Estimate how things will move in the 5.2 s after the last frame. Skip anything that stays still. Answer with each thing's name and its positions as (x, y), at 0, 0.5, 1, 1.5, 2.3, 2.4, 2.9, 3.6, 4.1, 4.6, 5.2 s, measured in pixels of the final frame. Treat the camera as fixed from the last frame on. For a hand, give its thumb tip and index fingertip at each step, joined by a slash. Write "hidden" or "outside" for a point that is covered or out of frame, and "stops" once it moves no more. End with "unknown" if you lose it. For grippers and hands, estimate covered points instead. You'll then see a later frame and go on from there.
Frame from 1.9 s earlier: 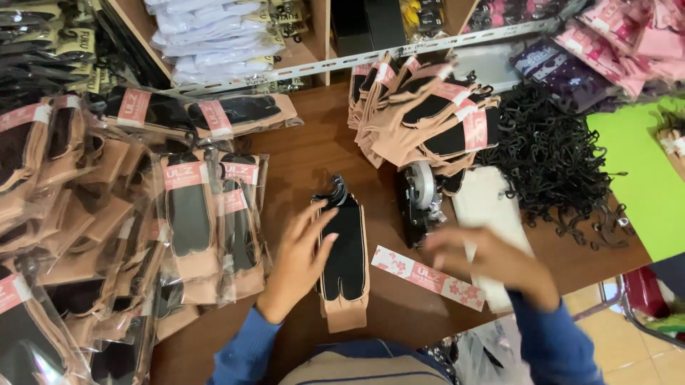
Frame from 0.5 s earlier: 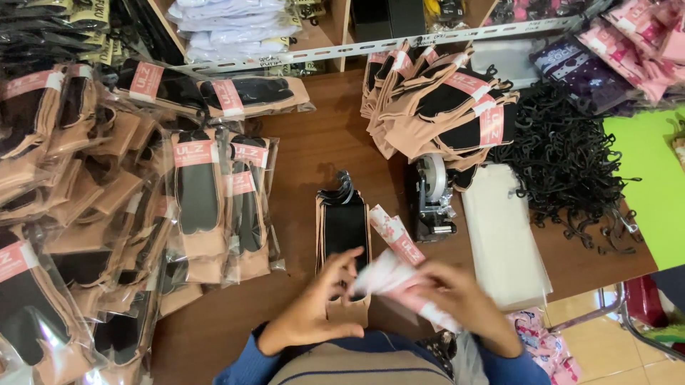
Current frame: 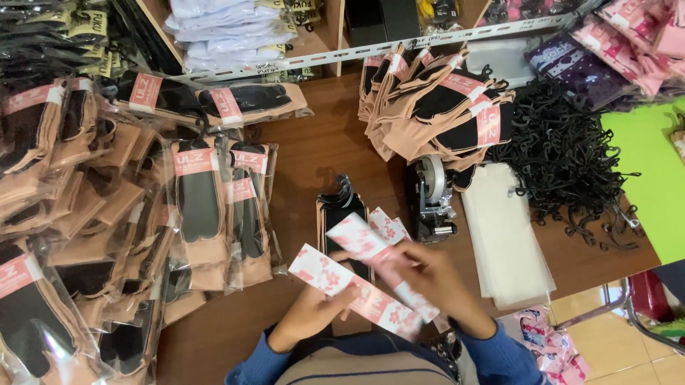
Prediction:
beige and black toe socks: (338, 244) (338, 244) (338, 244) (344, 264) (352, 291) (354, 290) (353, 292) (348, 292) (446, 120) (437, 113) (437, 113)
beige and black toe socks: hidden hidden hidden hidden (342, 228) (342, 228) (342, 228) (342, 228) (342, 228) (346, 255) (343, 246)
pink floral paper label: (362, 296) (345, 279) (345, 233) (346, 234) (353, 272) (355, 271) (356, 273) (350, 272) (483, 93) (472, 100) (472, 100)
pink floral paper label: (382, 262) (417, 255) (417, 255) (417, 255) (417, 255) (417, 255) (417, 255) (417, 255) (417, 255) (421, 267) (363, 274)
left hand: (357, 289)/(349, 297) (323, 271)/(324, 282) (311, 238)/(316, 232) (327, 238)/(320, 213) (346, 288)/(339, 281) (351, 290)/(339, 284) (352, 289)/(338, 288) (343, 281)/(341, 265) (318, 255)/(308, 232) (365, 288)/(312, 239) (310, 260)/(309, 246)
right hand: (390, 270)/(389, 269) (394, 280)/(386, 271) (379, 238)/(370, 231) (367, 237)/(372, 216) (454, 218)/(446, 213) (445, 222)/(433, 217) (440, 248)/(440, 243) (384, 277)/(376, 254) (511, 148)/(525, 120) (432, 285)/(435, 281) (393, 294)/(386, 284)

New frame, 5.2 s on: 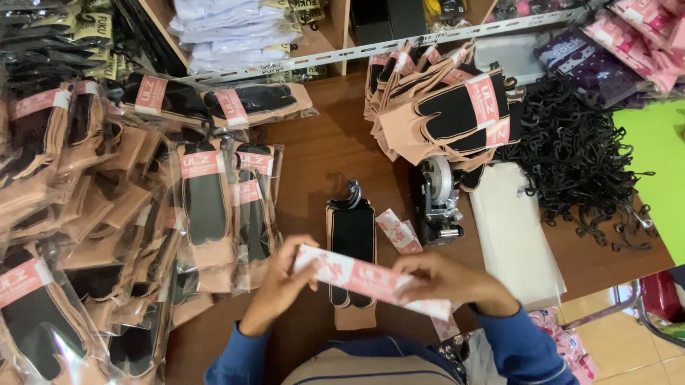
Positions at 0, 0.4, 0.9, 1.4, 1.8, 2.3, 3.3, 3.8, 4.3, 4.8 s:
beige and black toe socks: (352, 248) (352, 248) (353, 263) (354, 292) (355, 299) (360, 299) (359, 294) (437, 86) stops
pink floral paper label: (371, 281) (352, 234) (354, 234) (354, 271) (357, 277) (361, 277) (362, 266) (476, 70) stops
left hand: (317, 264)/(315, 250) (310, 236)/(320, 236) (334, 237)/(323, 212) (326, 281)/(348, 264) (351, 293)/(345, 286) (362, 292)/(346, 288) (312, 244)/(325, 241) (337, 267)/(337, 246) (386, 323)/(393, 293) (372, 311)/(382, 293)
right hand: (401, 299)/(394, 289) (394, 243)/(380, 230) (375, 240)/(380, 217) (400, 280)/(369, 278) (467, 225)/(460, 221) (443, 253)/(441, 249) (383, 267)/(378, 257) (492, 225)/(485, 222) (425, 284)/(438, 264) (421, 292)/(430, 271)

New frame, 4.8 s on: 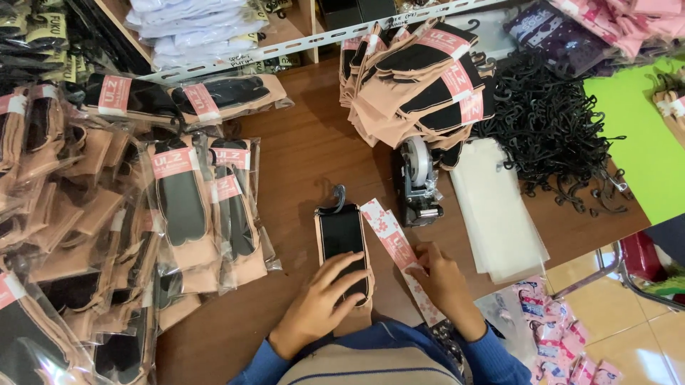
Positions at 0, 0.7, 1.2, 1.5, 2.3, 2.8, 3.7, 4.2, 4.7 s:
beige and black toe socks: (344, 251) (344, 251) (344, 251) (344, 251) (348, 264) (350, 277) (358, 295) stops
pink floral paper label: (401, 252) (406, 255) (417, 240) (366, 313) (344, 238) (347, 246) (356, 275) stops
left hand: (361, 293)/(370, 274) (345, 293)/(352, 270) (355, 310)/(355, 270) (345, 313)/(356, 276) (316, 242)/(319, 237) (326, 251)/(323, 240) (355, 292)/(346, 285) (354, 289)/(345, 283) (354, 286)/(352, 271)
right hand: (411, 272)/(419, 250) (412, 267)/(416, 257) (429, 276)/(432, 269) (385, 329)/(379, 316) (367, 240)/(364, 228) (367, 246)/(365, 229) (430, 208)/(423, 204) (435, 233)/(428, 231) (366, 269)/(378, 252)

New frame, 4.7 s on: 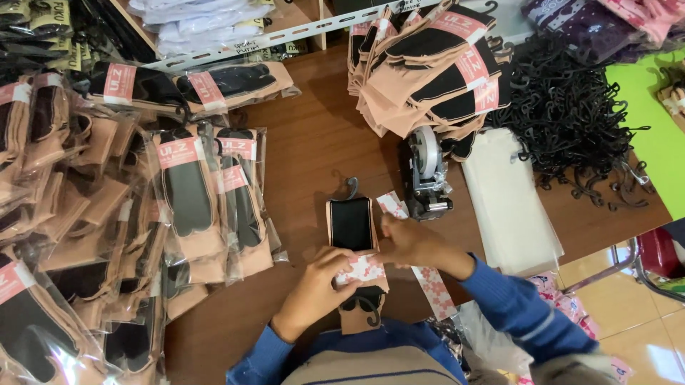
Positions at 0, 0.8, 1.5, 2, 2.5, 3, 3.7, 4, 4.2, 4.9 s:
beige and black toe socks: (362, 292) (325, 151) (329, 134) stops
beige and black toe socks: (351, 224) (351, 224) (351, 224) (351, 224) (359, 269) (362, 277) (367, 295) (368, 297) stops
pink floral paper label: (361, 269) (325, 127) (330, 108) stops
pink floral paper label: (426, 273) (412, 243) (401, 261) (349, 230) (356, 235) (359, 244) (368, 273) stops
left hand: (359, 283)/(357, 267) (320, 175)/(276, 129) (380, 331)/(386, 274) (313, 235)/(309, 222) (339, 238)/(332, 231) (336, 257)/(341, 249) (360, 287)/(355, 282) stops
right hand: (371, 265)/(383, 248) (419, 271)/(432, 248) (411, 300)/(409, 292) (394, 236)/(389, 218) (374, 240)/(378, 227) (379, 249)/(371, 249) (402, 269)/(394, 255) (437, 198)/(428, 199) (443, 216)/(434, 219) (372, 271)/(379, 252)

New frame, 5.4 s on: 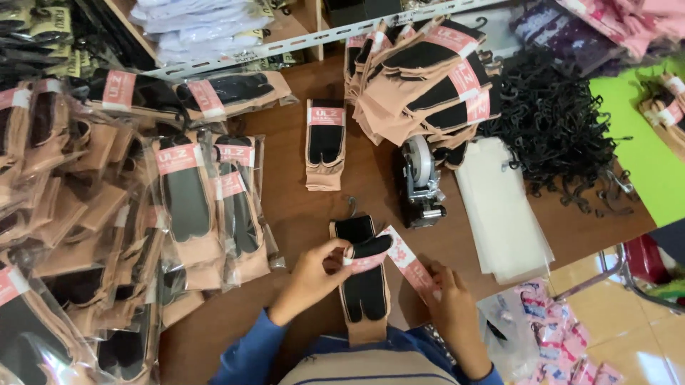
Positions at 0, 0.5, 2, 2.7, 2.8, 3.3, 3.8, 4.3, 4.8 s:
beige and black toe socks: (365, 287) (313, 156) stops
beige and black toe socks: (353, 228) (353, 228) (361, 266) (362, 283) (364, 289) (369, 303) stops
pink floral paper label: (365, 260) (305, 127) stops
pink floral paper label: (415, 274) (424, 269) (353, 237) (357, 250) (359, 257) (363, 279) stops
left hand: (354, 263)/(352, 247) (341, 237)/(332, 204) (329, 247)/(328, 243) (336, 261)/(338, 251) (337, 270)/(345, 255) (362, 296)/(355, 290) stops
right hand: (421, 287)/(436, 266) (431, 278)/(434, 268) (376, 241)/(375, 235) (375, 257)/(373, 258) (380, 266)/(374, 265) (376, 295)/(371, 288) (430, 203)/(422, 205) (430, 231)/(428, 228) (381, 280)/(394, 257)

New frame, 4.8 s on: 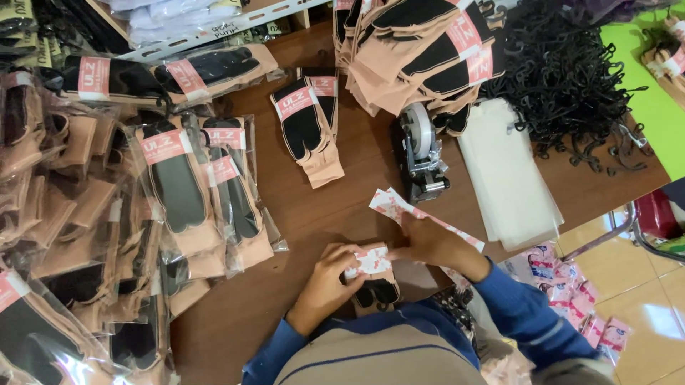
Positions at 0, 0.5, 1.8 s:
beige and black toe socks: (374, 286) (353, 256) (376, 92)
pink floral paper label: (368, 261) (338, 231) (370, 65)
left hand: (366, 274)/(357, 271) (262, 224)/(280, 213) (400, 148)/(386, 110)
right hand: (386, 259)/(398, 234) (357, 217)/(355, 215) (521, 198)/(542, 181)

